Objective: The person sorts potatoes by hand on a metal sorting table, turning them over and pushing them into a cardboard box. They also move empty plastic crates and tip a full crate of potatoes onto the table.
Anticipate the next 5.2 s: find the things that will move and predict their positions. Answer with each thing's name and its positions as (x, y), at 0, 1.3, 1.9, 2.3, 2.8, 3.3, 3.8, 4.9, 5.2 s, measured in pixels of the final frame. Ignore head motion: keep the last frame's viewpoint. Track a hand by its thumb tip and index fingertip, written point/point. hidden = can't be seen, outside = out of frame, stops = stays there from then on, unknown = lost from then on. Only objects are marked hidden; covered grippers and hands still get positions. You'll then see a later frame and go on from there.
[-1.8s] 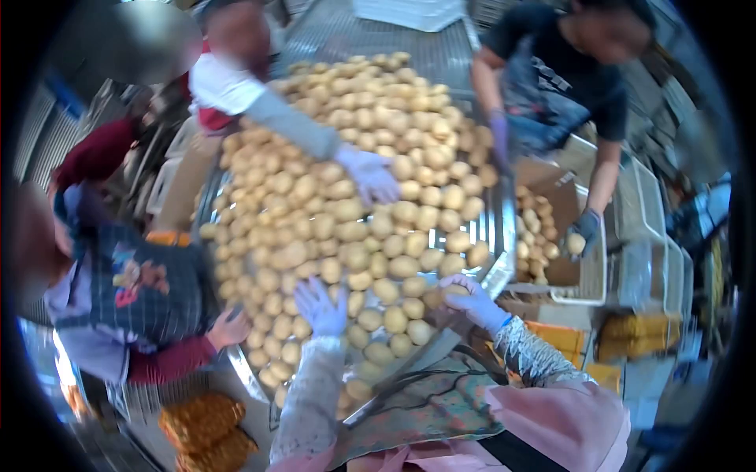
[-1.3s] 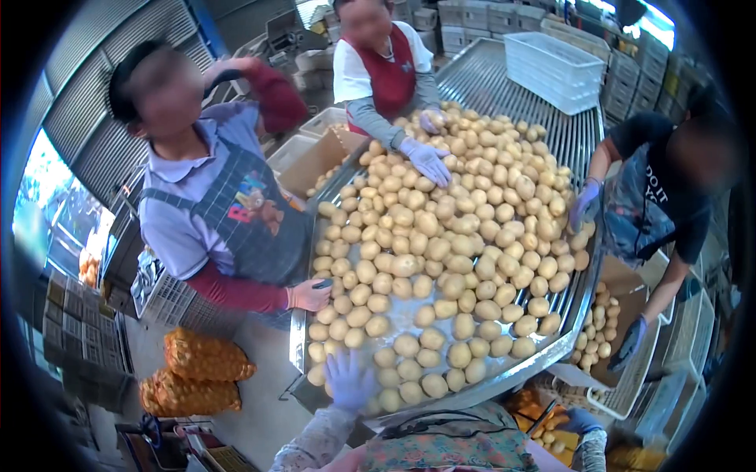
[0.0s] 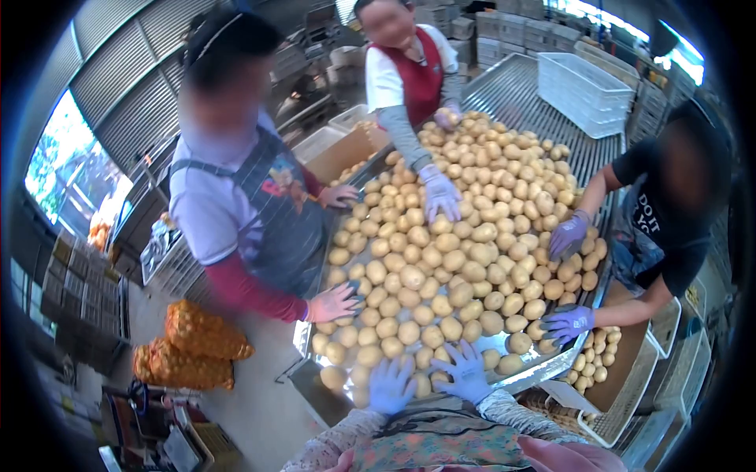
yellow potato: hidden (441, 306) (441, 306) (476, 306) (532, 407) hidden hidden hidden hidden
bunch of yellow potatoes: (413, 363) (370, 371) (392, 358) (390, 358) (380, 360) (396, 361) (410, 360) (400, 352) (388, 364)
left hand: (415, 382)/(409, 360) (362, 380)/(346, 357) (395, 356)/(379, 331) (426, 384)/(433, 361) (390, 395)/(394, 370) (391, 396)/(390, 369) (405, 381)/(399, 354) (432, 358)/(418, 333) (367, 393)/(358, 369)
right hand: (434, 384)/(432, 363) (397, 402)/(381, 379) (410, 392)/(405, 369) (461, 323)/(457, 312) (524, 416)/(528, 398) (481, 388)/(485, 362) (457, 390)/(452, 379) (515, 388)/(517, 365) (442, 387)/(433, 364)

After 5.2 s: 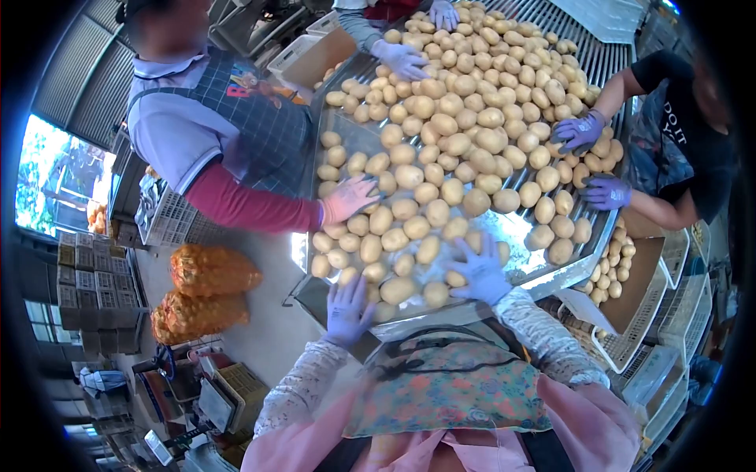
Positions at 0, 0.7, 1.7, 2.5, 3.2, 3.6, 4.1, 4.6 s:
bunch of yellow potatoes: (396, 269) (437, 237) (420, 264) (401, 275) (426, 240) (420, 267) (393, 262) (379, 269)
left hand: (376, 305)/(364, 278) (443, 236)/(412, 209) (414, 306)/(407, 272) (380, 307)/(374, 276) (419, 230)/(403, 202) (403, 295)/(403, 268) (424, 248)/(402, 224) (368, 294)/(358, 267)
right hand: (456, 292)/(445, 265) (521, 202)/(527, 179) (458, 293)/(445, 267) (445, 293)/(429, 267) (491, 223)/(493, 194) (478, 265)/(467, 234) (446, 300)/(430, 291) (419, 306)/(390, 292)

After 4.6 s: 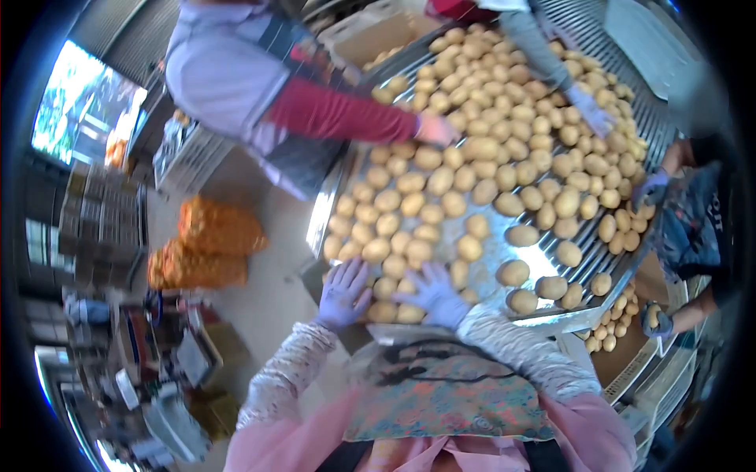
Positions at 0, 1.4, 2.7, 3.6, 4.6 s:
bunch of yellow potatoes: (392, 271) (425, 257) (430, 254) (426, 272) (433, 266)
left hand: (375, 295)/(372, 266) (433, 266)/(425, 238) (466, 172)/(456, 136) (415, 243)/(422, 218) (392, 198)/(403, 187)
right hand: (422, 317)/(398, 298) (447, 309)/(453, 275) (483, 243)/(493, 215) (446, 321)/(445, 283) (470, 273)/(471, 241)

